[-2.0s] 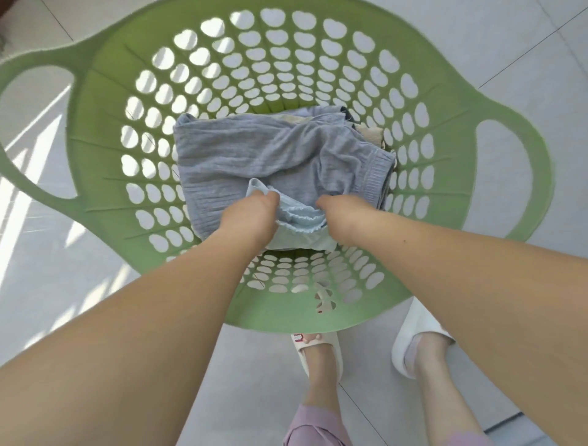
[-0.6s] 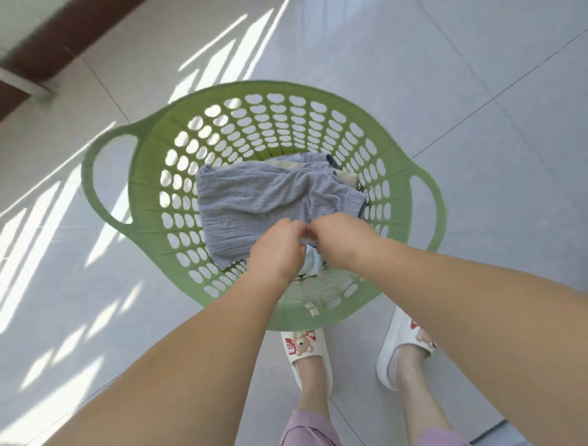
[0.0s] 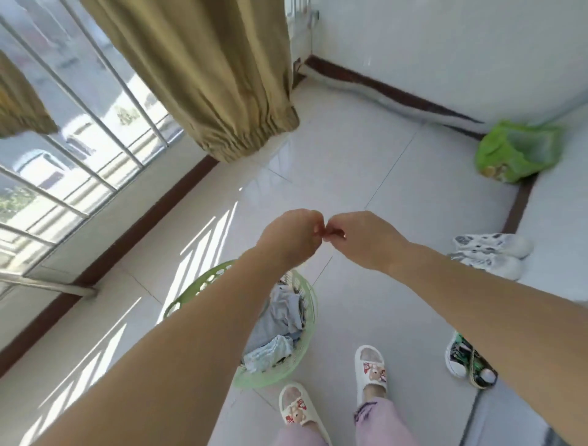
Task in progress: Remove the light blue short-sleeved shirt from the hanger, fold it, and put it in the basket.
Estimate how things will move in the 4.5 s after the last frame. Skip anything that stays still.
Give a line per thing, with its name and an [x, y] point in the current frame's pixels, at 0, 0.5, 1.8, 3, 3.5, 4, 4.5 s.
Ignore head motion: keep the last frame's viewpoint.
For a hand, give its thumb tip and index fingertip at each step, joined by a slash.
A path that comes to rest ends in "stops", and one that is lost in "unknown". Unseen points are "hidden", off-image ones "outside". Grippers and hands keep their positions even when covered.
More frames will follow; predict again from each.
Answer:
left hand: [314, 230]/[320, 232] outside unknown
right hand: [327, 230]/[322, 239] outside unknown

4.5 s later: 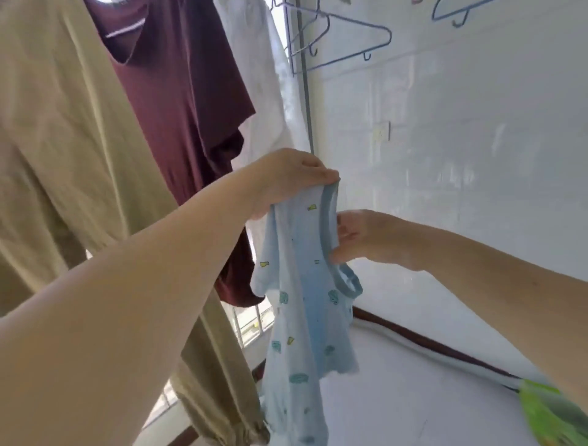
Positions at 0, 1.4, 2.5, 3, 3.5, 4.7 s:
light blue crocodile-print T-shirt: [301, 303] outside outside outside outside outside
left hand: [342, 176]/[331, 188] outside outside outside outside outside
right hand: [327, 262]/[311, 243] outside/[253, 425] outside outside outside outside

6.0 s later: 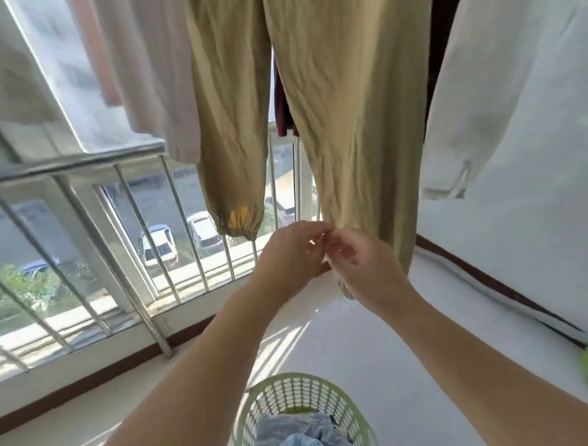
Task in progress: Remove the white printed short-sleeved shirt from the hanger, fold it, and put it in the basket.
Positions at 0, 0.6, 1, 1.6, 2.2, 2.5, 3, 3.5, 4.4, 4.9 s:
white floral-print shirt: [478, 97] [478, 97] [478, 97] outside outside outside [519, 17] [521, 55] [469, 188] [438, 258]
left hand: [324, 237]/[338, 234] outside outside outside outside outside outside outside [470, 114]/[480, 107] [459, 142]/[458, 149]
right hand: [327, 244]/[313, 242] outside outside outside outside outside outside outside [518, 37]/[523, 39] [479, 122]/[465, 121]

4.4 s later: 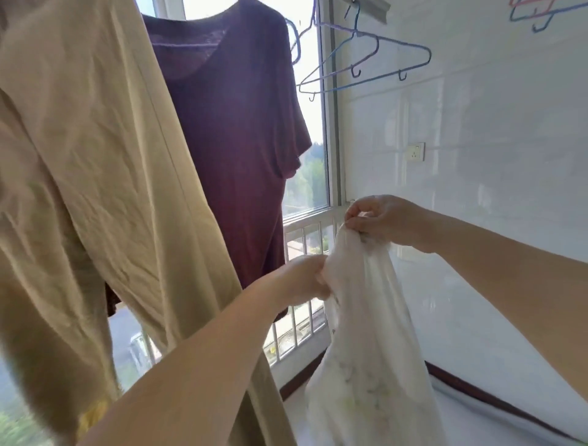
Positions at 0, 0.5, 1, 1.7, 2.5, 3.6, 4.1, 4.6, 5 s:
white floral-print shirt: [367, 345] outside outside outside outside outside outside outside outside
left hand: [324, 292]/[336, 279] [299, 355]/[302, 361] outside outside outside outside outside outside outside
right hand: [342, 222]/[344, 226] [304, 341]/[288, 343] outside outside outside outside outside outside outside

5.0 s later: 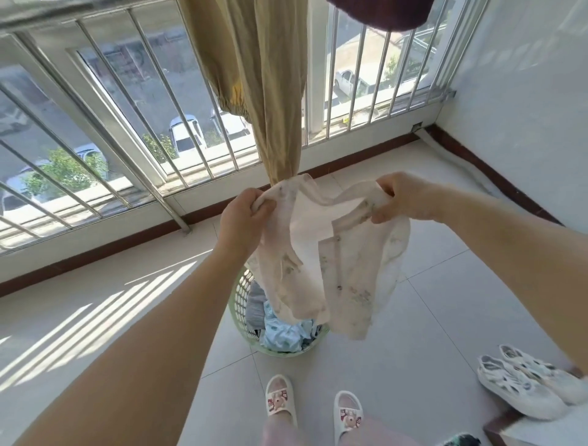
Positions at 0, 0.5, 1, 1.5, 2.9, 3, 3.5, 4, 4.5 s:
white floral-print shirt: [326, 257] [271, 254] [232, 262] [161, 302] [71, 226] [81, 231] [111, 220] [150, 240] [180, 239]
left hand: [271, 199]/[271, 207] [225, 191]/[225, 207] [224, 202]/[208, 220] [204, 212]/[207, 219] [141, 199]/[134, 192] [142, 208]/[138, 201] [174, 214]/[191, 199] [214, 235]/[227, 224] [233, 228]/[249, 216]
right hand: [367, 223]/[363, 208] [348, 164]/[352, 172] [287, 191]/[307, 186] [222, 194]/[230, 195] [228, 224]/[231, 227] [239, 217]/[241, 225] [226, 230]/[243, 222] [268, 248]/[261, 240] [285, 224]/[284, 229]

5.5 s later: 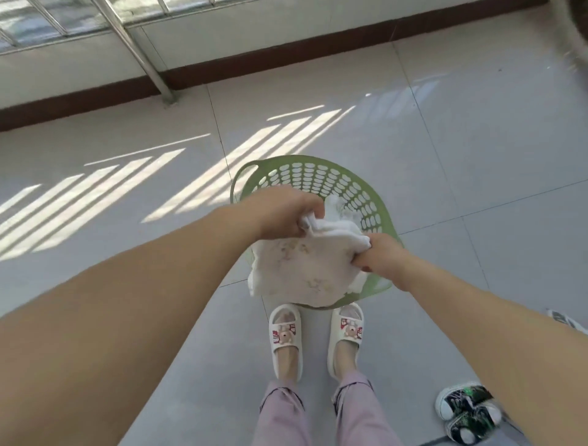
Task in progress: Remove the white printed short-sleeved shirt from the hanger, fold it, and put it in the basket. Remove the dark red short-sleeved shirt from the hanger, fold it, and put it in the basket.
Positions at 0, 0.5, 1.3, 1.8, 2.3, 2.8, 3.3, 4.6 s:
white floral-print shirt: [308, 259] [316, 226] [308, 226] [311, 265] [311, 265] [311, 265] hidden hidden
left hand: [304, 227]/[319, 212] [309, 198]/[315, 181] [301, 271]/[302, 233] [314, 242]/[314, 206] [293, 158]/[316, 144] unknown
right hand: [359, 263]/[352, 257] [339, 205]/[336, 204] [317, 246]/[316, 221] [322, 231]/[316, 209] [313, 183]/[289, 154] unknown

